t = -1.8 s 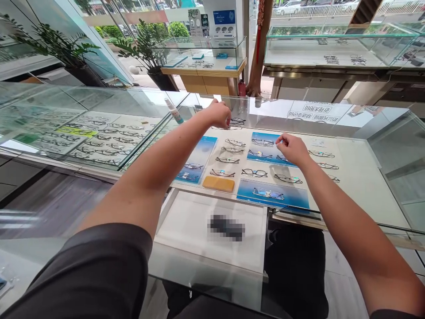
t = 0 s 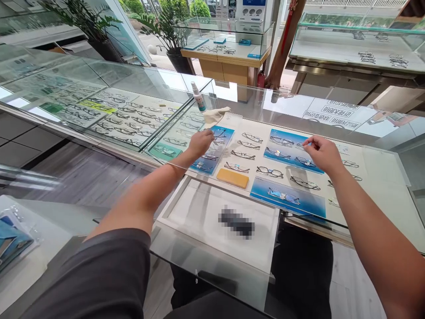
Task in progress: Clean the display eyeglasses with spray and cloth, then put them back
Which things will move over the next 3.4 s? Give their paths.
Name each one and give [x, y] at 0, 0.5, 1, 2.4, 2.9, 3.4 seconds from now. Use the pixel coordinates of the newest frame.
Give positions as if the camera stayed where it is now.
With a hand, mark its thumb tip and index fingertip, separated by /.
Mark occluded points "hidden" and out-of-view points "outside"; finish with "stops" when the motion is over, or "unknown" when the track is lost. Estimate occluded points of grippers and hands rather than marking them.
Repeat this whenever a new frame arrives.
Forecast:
glass display case door: [191, 259] [191, 259] [191, 259] [191, 259] [191, 259] [190, 244]
right hand: [305, 147]/[304, 148] [306, 148]/[304, 148] [306, 148]/[304, 148] [305, 147]/[303, 148] [305, 146]/[304, 147] [329, 145]/[327, 145]

